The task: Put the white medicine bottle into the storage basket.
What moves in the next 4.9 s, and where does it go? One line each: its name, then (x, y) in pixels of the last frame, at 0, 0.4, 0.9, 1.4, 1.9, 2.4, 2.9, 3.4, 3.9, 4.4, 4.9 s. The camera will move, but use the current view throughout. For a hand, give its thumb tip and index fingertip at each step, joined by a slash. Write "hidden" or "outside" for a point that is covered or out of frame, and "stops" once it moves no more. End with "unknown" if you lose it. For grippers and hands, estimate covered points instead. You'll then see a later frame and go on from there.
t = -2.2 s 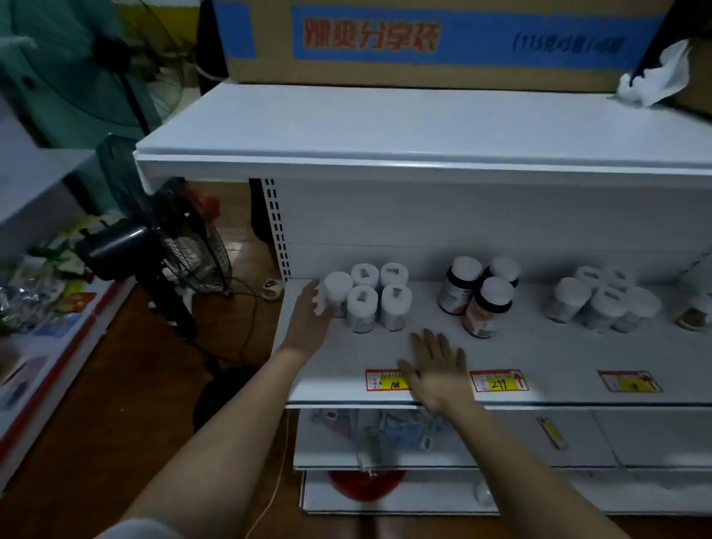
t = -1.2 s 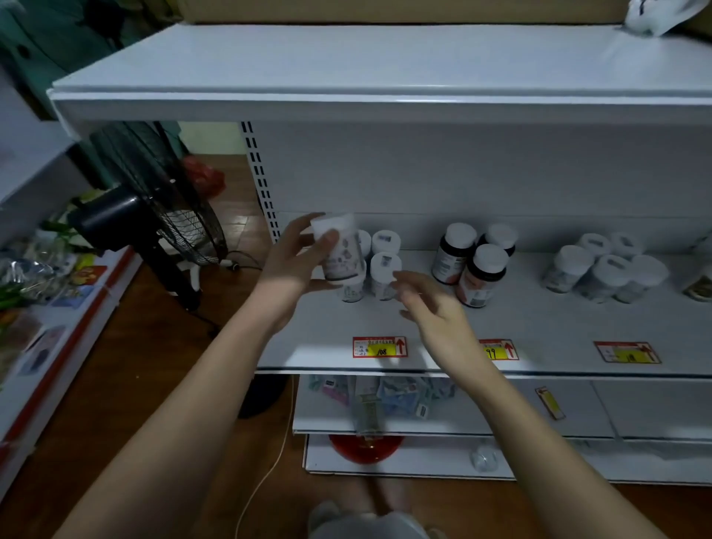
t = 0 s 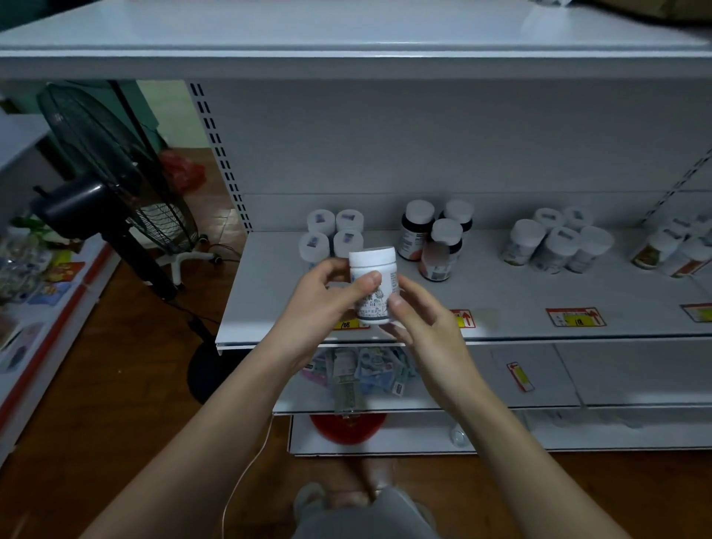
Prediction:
white medicine bottle with plain cap: (374, 286) (366, 274) (365, 275) (360, 275) (355, 278) (354, 279) (368, 258) (367, 249) (356, 264) (350, 255) (356, 240)
left hand: (375, 276)/(370, 263) (367, 263)/(357, 255) (356, 262)/(352, 258) (347, 259)/(346, 257) (343, 263)/(341, 257) (355, 263)/(357, 260) (367, 294)/(358, 234) (355, 275)/(356, 221) (349, 224)/(354, 248) (343, 209)/(345, 256) (360, 238)/(358, 206)
right hand: (387, 299)/(385, 273) (377, 296)/(387, 267) (378, 298)/(381, 275) (376, 295)/(373, 276) (374, 296)/(365, 274) (363, 302)/(374, 268) (369, 302)/(383, 253) (369, 290)/(381, 242) (372, 234)/(364, 235) (368, 215)/(358, 254) (359, 253)/(372, 225)

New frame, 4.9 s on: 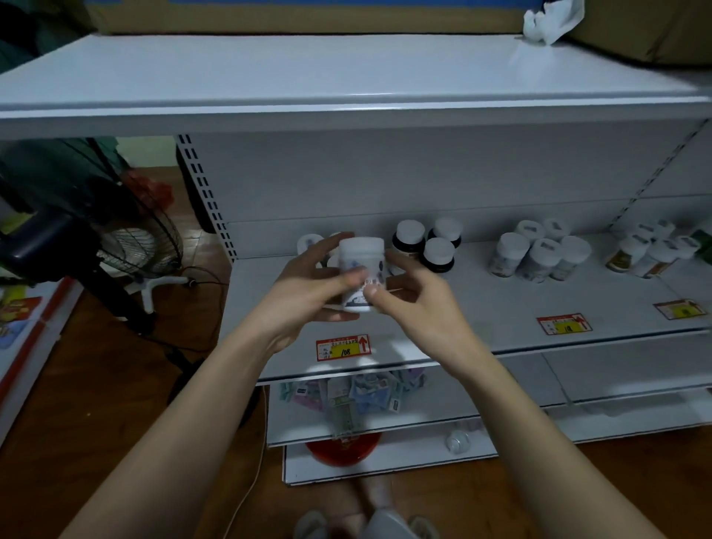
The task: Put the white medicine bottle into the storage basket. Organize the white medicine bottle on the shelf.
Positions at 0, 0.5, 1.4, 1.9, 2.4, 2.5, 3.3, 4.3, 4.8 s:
white medicine bottle with plain cap: (362, 272) (494, 306) outside outside outside outside outside outside outside
left hand: (366, 271)/(359, 236) (499, 321)/(499, 275) outside outside outside outside outside outside outside
right hand: (366, 286)/(375, 255) (542, 326)/(543, 330) outside outside outside outside outside outside outside

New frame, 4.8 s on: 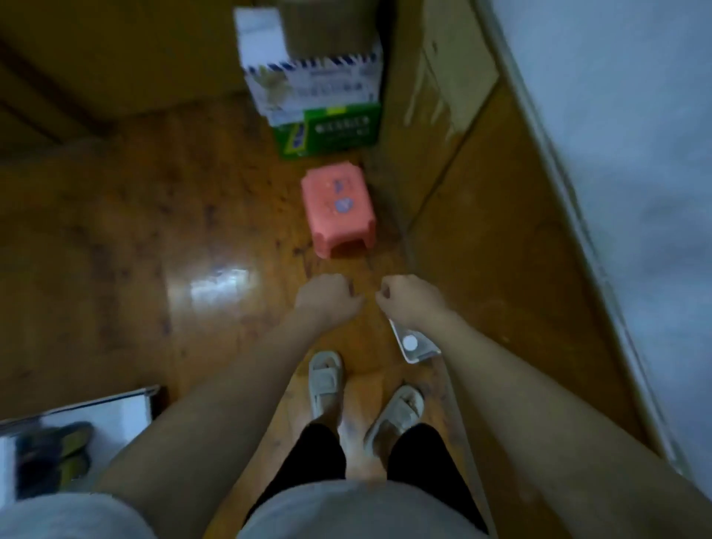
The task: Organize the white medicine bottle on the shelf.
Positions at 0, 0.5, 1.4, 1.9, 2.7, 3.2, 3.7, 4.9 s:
left hand: (364, 293)/(350, 294) (84, 508)/(85, 500) unknown
right hand: (378, 292)/(387, 302) (105, 478)/(144, 471) unknown

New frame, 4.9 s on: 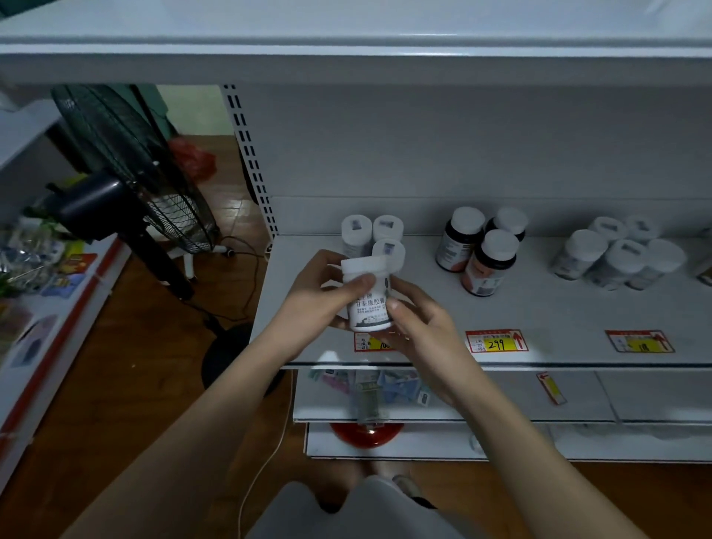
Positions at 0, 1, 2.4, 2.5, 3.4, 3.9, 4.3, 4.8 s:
white medicine bottle with cap sticker: (367, 293) (394, 296) (411, 296) (414, 296) (436, 287) (436, 280) (440, 285) (428, 284)
left hand: (368, 277)/(356, 267) (390, 282)/(380, 273) (411, 286)/(406, 269) (417, 288)/(411, 269) (448, 279)/(430, 260) (441, 315)/(438, 253) (430, 333)/(448, 258) (423, 302)/(423, 223)
right hand: (386, 301)/(380, 279) (409, 320)/(412, 286) (416, 322)/(430, 287) (418, 323)/(431, 286) (447, 308)/(462, 271) (434, 326)/(451, 271) (428, 318)/(457, 264) (430, 318)/(440, 262)

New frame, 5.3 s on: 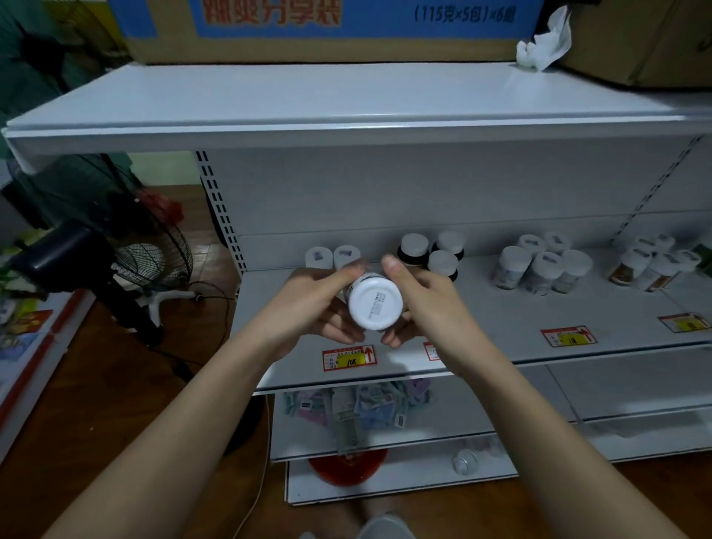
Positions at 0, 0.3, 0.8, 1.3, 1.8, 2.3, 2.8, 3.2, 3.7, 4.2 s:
white medicine bottle with cap sticker: (374, 300) (369, 293) (352, 298) (325, 306) (312, 287) (320, 285) stops
white medicine bottle with cap sticker: (318, 259) (318, 259) (318, 259) (318, 259) (318, 259) (318, 259) (320, 258) (318, 257) (315, 233) (374, 284)
left hand: (367, 262)/(370, 293) (363, 255)/(367, 288) (359, 299)/(354, 285) (333, 323)/(325, 308) (319, 303)/(304, 281) (326, 300)/(307, 275) (327, 253)/(313, 241) (330, 260)/(319, 251) (316, 224)/(303, 217) (371, 257)/(366, 260)
right hand: (386, 256)/(371, 293) (381, 250)/(368, 287) (359, 305)/(364, 276) (363, 327)/(361, 310) (372, 321)/(375, 298) (371, 322)/(375, 298) (371, 323)/(375, 298) (371, 323)/(375, 298) (374, 315)/(375, 299) (385, 297)/(384, 279)

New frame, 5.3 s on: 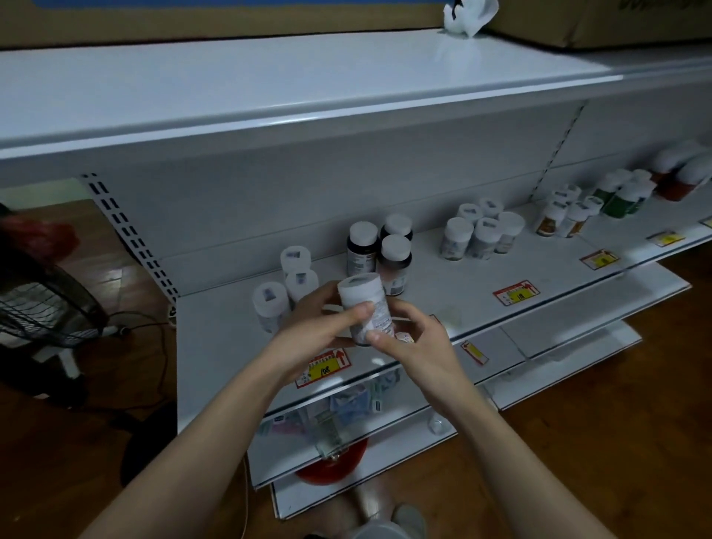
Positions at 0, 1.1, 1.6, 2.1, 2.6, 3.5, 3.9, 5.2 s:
white medicine bottle with cap sticker: (366, 308) (368, 295) (362, 297) (359, 295) (359, 301) (363, 283) (353, 283) (339, 279)
left hand: (371, 303)/(365, 288) (358, 287)/(352, 278) (362, 291)/(354, 271) (356, 280)/(355, 273) (356, 286)/(356, 275) (357, 319)/(357, 258) (347, 288)/(341, 232) (335, 276)/(327, 239)
right hand: (365, 333)/(372, 303) (383, 316)/(375, 291) (376, 314)/(374, 285) (364, 317)/(375, 280) (371, 307)/(369, 282) (372, 318)/(377, 272) (369, 294)/(367, 252) (354, 274)/(351, 248)

